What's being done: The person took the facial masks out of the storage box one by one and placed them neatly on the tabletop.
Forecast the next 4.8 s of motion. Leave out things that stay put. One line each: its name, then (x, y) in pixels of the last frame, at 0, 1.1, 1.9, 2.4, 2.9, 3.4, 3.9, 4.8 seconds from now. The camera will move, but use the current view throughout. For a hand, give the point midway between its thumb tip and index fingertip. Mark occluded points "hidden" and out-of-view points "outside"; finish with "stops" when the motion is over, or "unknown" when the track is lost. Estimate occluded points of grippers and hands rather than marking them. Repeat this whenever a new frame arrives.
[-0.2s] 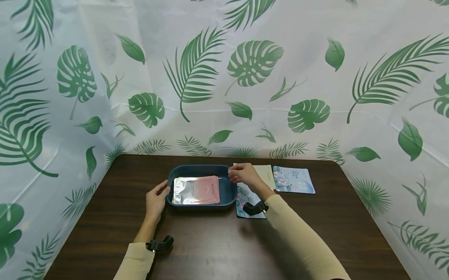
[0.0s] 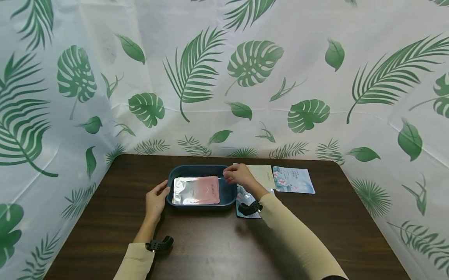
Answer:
pink and silver facial mask packet: (196, 191) (195, 191) (195, 191) (195, 191) (195, 191) (194, 190) (194, 189) (208, 179)
right hand: (231, 173) (220, 188) (220, 188) (222, 190) (223, 188) (222, 187) (219, 184) (233, 171)

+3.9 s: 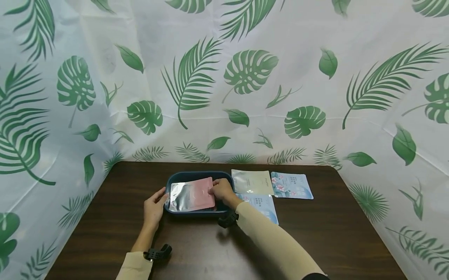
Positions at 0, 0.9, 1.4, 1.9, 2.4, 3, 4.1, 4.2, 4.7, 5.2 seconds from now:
pink and silver facial mask packet: (192, 195) (206, 185) (218, 186) (234, 187) (255, 190) (281, 198) (298, 210) stops
right hand: (217, 190) (231, 176) (244, 176) (260, 180) (281, 183) (308, 193) (325, 206) (325, 206) (327, 207) (320, 200)

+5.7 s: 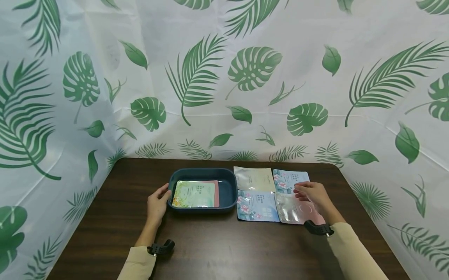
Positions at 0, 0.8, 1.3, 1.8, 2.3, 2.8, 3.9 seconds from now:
right hand: (302, 186) (262, 173) (244, 172) (226, 178) (221, 185) (219, 187) (216, 189)

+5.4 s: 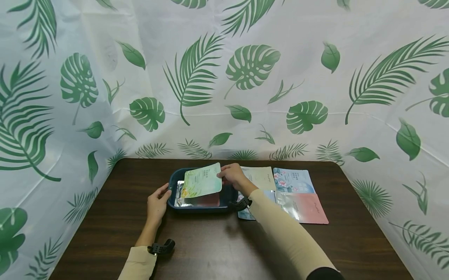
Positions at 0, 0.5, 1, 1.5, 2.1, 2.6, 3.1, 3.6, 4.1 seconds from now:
green floral facial mask packet: (202, 181) (213, 173) (228, 173) (245, 181) (261, 201) (264, 216) (260, 230) (262, 236) (262, 237)
right hand: (225, 173) (237, 165) (252, 167) (270, 176) (285, 195) (288, 211) (283, 224) (286, 230) (290, 232)

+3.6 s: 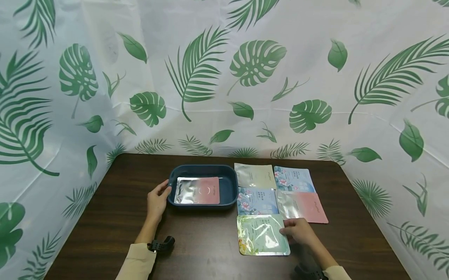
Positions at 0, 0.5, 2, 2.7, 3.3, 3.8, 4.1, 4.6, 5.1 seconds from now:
right hand: (287, 229) (290, 231) (280, 192) (268, 178) (261, 169) (250, 165) (243, 165) (231, 169) (224, 177)

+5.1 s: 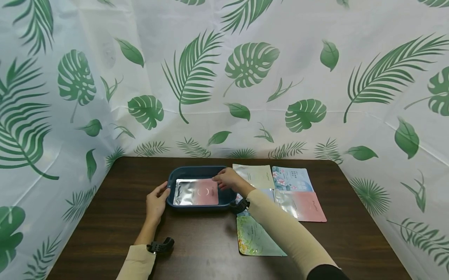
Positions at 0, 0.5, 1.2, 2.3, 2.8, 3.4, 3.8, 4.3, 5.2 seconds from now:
pink and silver facial mask packet: (196, 192) (196, 192) (193, 192) (198, 189) (202, 184) (214, 181) (229, 182) (253, 188) (297, 213)
right hand: (222, 178) (220, 186) (218, 187) (222, 184) (225, 178) (239, 174) (253, 174) (277, 181) (321, 209)

